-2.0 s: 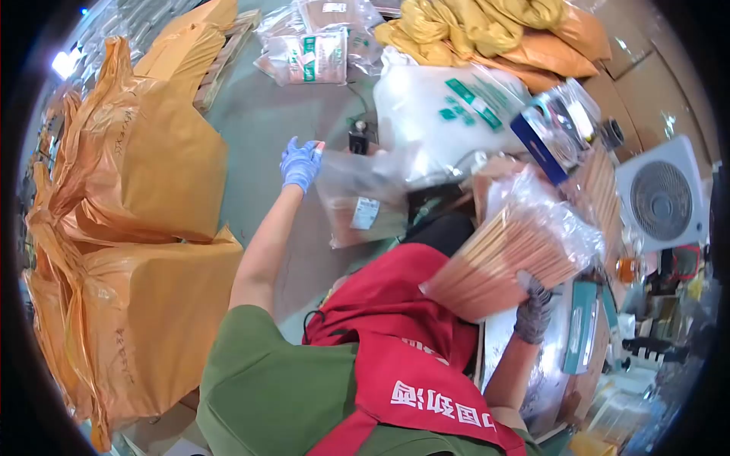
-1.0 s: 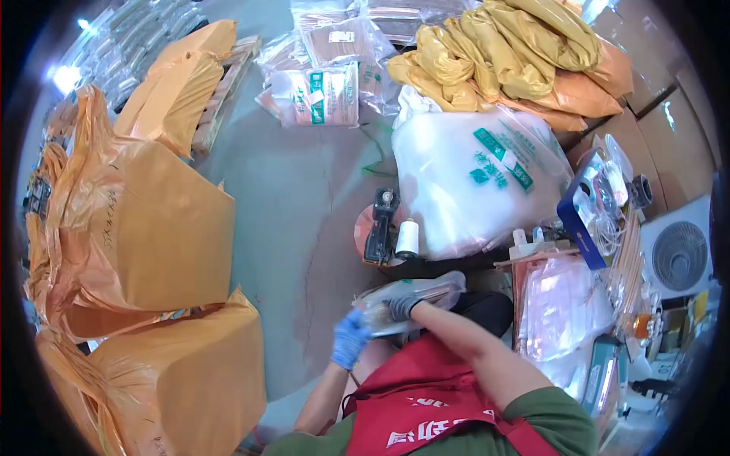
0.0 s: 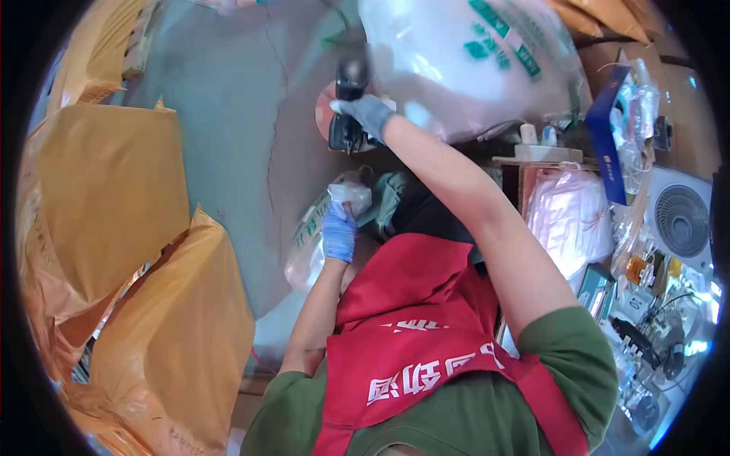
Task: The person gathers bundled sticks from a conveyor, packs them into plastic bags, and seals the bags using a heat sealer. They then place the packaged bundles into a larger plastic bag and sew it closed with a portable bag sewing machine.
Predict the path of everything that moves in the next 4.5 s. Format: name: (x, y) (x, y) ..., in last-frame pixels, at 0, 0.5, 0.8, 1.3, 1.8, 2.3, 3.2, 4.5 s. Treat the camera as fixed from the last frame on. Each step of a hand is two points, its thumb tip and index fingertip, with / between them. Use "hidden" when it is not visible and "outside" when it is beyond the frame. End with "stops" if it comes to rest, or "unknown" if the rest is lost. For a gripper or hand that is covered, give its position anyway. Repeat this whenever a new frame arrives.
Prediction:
large plastic bag with green print: (319, 234) (316, 228) (310, 237) (312, 253) (313, 253) (300, 265) (337, 201) hidden
portable bag sewing machine: (351, 105) (379, 118) (364, 138) (340, 169) (343, 187) (306, 227) (270, 280) (384, 132)
left hand: (348, 202)/(345, 199) (346, 186)/(342, 186) (356, 190)/(351, 188) (356, 200)/(356, 199) (294, 278)/(277, 245) (283, 273)/(286, 271) (282, 288)/(288, 274) (623, 94)/(630, 82)
right hand: (331, 101)/(335, 106) (383, 142)/(389, 126) (373, 170)/(377, 153) (359, 198)/(361, 187) (347, 211)/(345, 183) (309, 249)/(305, 235) (266, 298)/(270, 304) (507, 293)/(519, 274)

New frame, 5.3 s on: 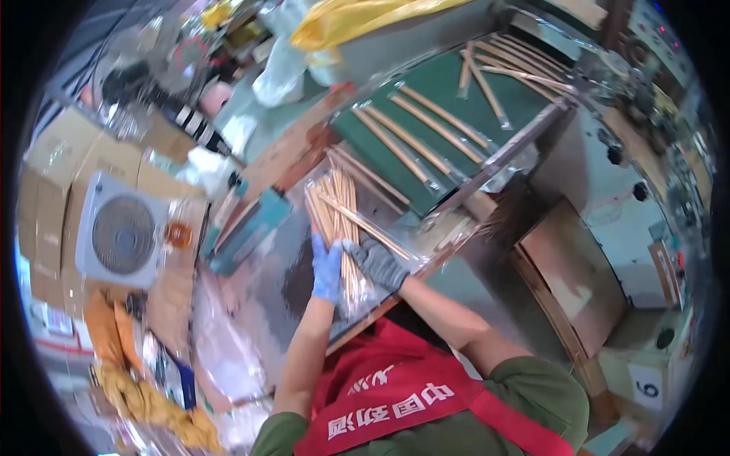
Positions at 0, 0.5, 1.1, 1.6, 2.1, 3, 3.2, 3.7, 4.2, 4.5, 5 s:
bundle of wrapped sticks: (342, 228) (284, 328) (247, 322) (239, 316) (297, 368) (319, 356) (318, 356) (313, 361) (278, 330) (258, 302) (258, 302)
clear plastic bag: hidden hidden hidden hidden (226, 355) (252, 340) (263, 344) (246, 338) (271, 321) (260, 303) (260, 303)
bundle of wrapped sticks: hidden (361, 218) (361, 218) (361, 218) (361, 218) (361, 218) (361, 218) (361, 218) (361, 218) (361, 218) (328, 249)
left hand: (338, 237)/(320, 226) (298, 329)/(255, 330) (248, 336)/(223, 307) (247, 341)/(206, 307) (235, 373)/(227, 369) (232, 365)/(238, 360) (235, 368)/(238, 361) (231, 334)/(230, 330) (268, 354)/(269, 353) (316, 246)/(307, 230) (335, 244)/(297, 236)
right hand: (346, 247)/(349, 232) (309, 297)/(308, 288) (225, 330)/(228, 301) (224, 347)/(205, 282) (238, 343)/(241, 335) (255, 340)/(252, 331) (256, 341)/(253, 336) (248, 345)/(245, 340) (304, 353)/(306, 346) (444, 241)/(449, 230) (346, 283)/(348, 260)

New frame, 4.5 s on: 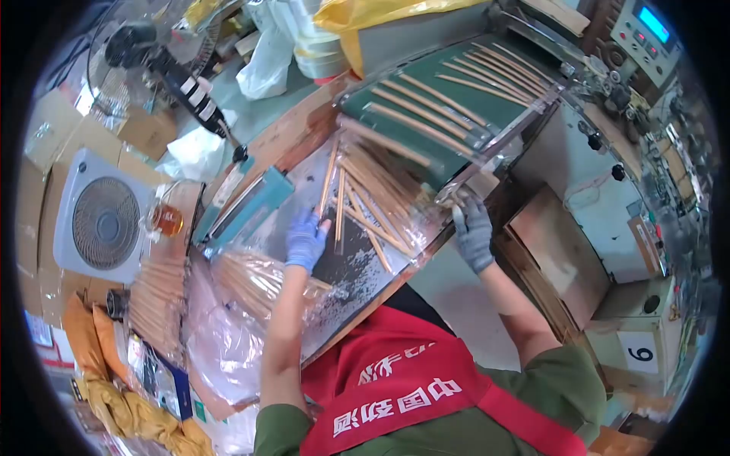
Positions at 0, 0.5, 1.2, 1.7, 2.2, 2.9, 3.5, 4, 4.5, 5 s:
bundle of wrapped sticks: (257, 285) (257, 285) (257, 285) (257, 285) (257, 285) (255, 288) (282, 333) (227, 298) (251, 317) (286, 255)
clear plastic bag: (260, 285) (260, 285) (260, 285) (260, 285) (260, 285) (265, 291) (288, 330) (220, 287) (253, 316) (282, 249)
bundle of wrapped sticks: (374, 199) (342, 225) (345, 226) (318, 262) (291, 241) (348, 336) hidden hidden hidden hidden
teal heat sealer: (243, 209) (243, 209) (243, 209) (243, 209) (243, 209) (243, 209) (243, 209) (243, 209) (243, 209) (230, 217)
left hand: (326, 224)/(316, 208) (345, 222)/(304, 215) (317, 211)/(299, 216) (321, 262)/(290, 251) (327, 255)/(272, 212) (297, 310)/(282, 303) (319, 351)/(315, 342) (176, 294)/(163, 280) (257, 314)/(236, 289) (237, 225)/(251, 216)
right hand: (458, 211)/(462, 201) (365, 256)/(364, 234) (354, 186)/(369, 169) (294, 260)/(292, 239) (277, 283)/(260, 217) (303, 289)/(294, 280) (260, 304)/(260, 290) (210, 244)/(197, 235) (224, 314)/(209, 305) (189, 147)/(209, 139)

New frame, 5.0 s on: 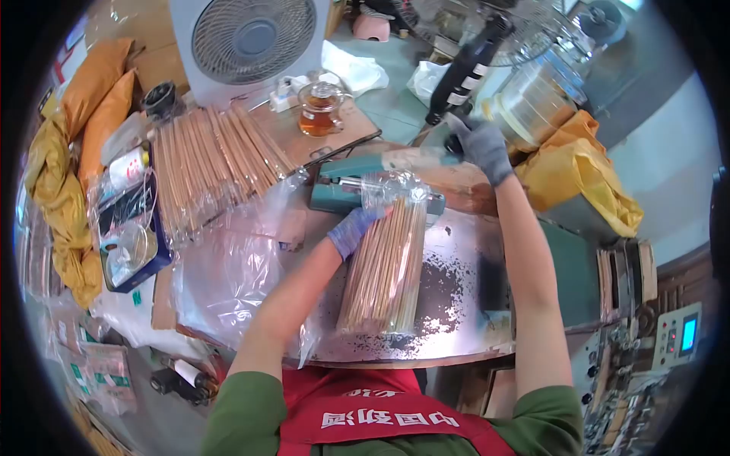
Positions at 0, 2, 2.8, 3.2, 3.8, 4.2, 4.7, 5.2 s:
bundle of wrapped sticks: (384, 268) (379, 303) (379, 303) (379, 303) (379, 303) (382, 302) (296, 420) (255, 415)
clear plastic bag: (386, 260) (379, 303) (379, 303) (379, 303) (379, 303) (382, 302) (296, 420) (255, 415)
large plastic bag with green print: hidden (112, 288) (238, 434) (228, 421) (241, 416) (251, 415) (224, 450) (243, 425)
left hand: (389, 211)/(398, 212) (102, 329)/(105, 324) outside (211, 441)/(215, 441) (219, 441)/(215, 438) (232, 439)/(215, 426) outside/(215, 449) (244, 455)/(218, 443)
right hand: (449, 119)/(457, 131) (403, 287)/(418, 253) (239, 397)/(226, 377) (260, 401)/(259, 390) (269, 399)/(270, 382) (394, 257)/(397, 243) (227, 420)/(211, 404) (219, 419)/(207, 406)

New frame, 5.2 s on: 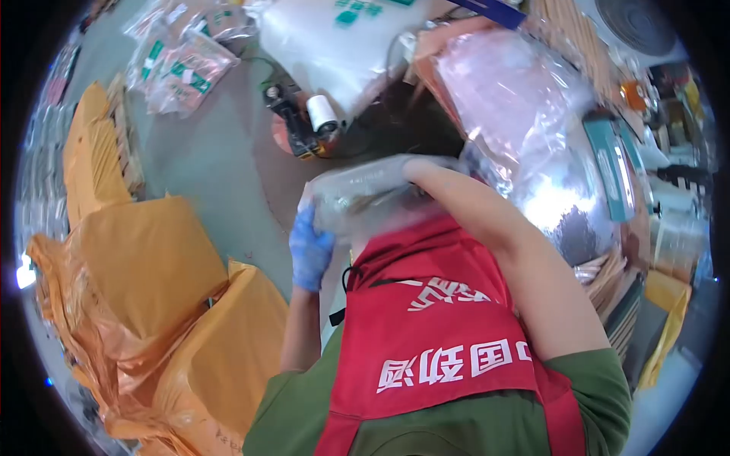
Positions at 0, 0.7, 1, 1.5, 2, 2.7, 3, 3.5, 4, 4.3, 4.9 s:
bundle of wrapped sticks: (605, 279) (605, 279) (612, 290) (589, 255) (593, 272) (649, 255) (638, 275) (609, 299) (603, 288) (579, 274) (585, 289)
clear plastic bag: hidden hidden hidden hidden hidden hidden hidden (553, 155) (597, 170) (586, 192) (610, 213)
left hand: (325, 231)/(314, 193) (584, 241)/(591, 224) (603, 296)/(612, 271) (578, 259)/(596, 224) (603, 240)/(606, 214) (599, 183)/(610, 203) (600, 247)/(617, 226) (570, 251)/(562, 234) (582, 191)/(575, 203) (559, 172)/(562, 177) (585, 164)/(580, 157)
right hand: (357, 171)/(352, 149) (570, 349)/(573, 352) (587, 303)/(591, 293) (615, 373)/(614, 378) (610, 289)/(607, 291) (652, 289)/(665, 287) (638, 267)/(648, 254) (614, 269)/(609, 260) (592, 225)/(584, 213) (580, 206)/(573, 194) (602, 249)/(592, 234)

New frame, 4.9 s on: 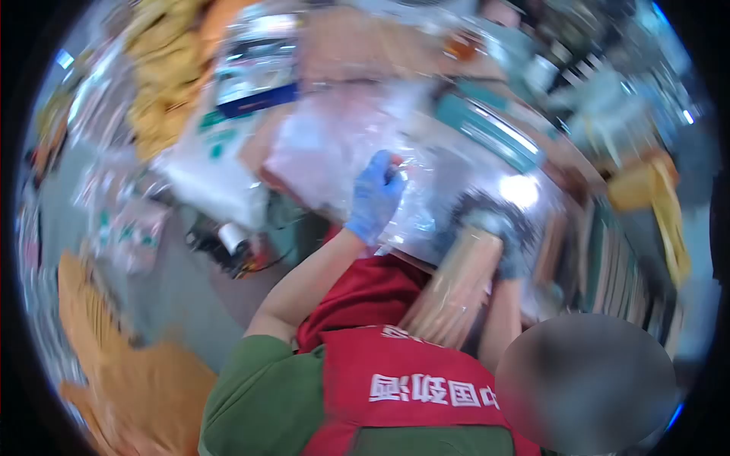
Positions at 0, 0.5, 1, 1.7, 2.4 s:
bundle of wrapped sticks: (456, 285) (489, 255) (602, 258) stops
clear plastic bag: (405, 205) (477, 234) (602, 258) stops
bundle of wrapped sticks: (553, 251) (553, 251) (553, 251) (514, 217) (505, 225)
left hand: (400, 167)/(393, 164) (433, 310)/(446, 307) (513, 245)/(521, 226) (508, 213)/(510, 177) (505, 214)/(513, 182)
right hand: (496, 222)/(480, 214) (446, 274)/(435, 260) (536, 319)/(540, 317) (488, 255)/(512, 241) (520, 253)/(530, 243)

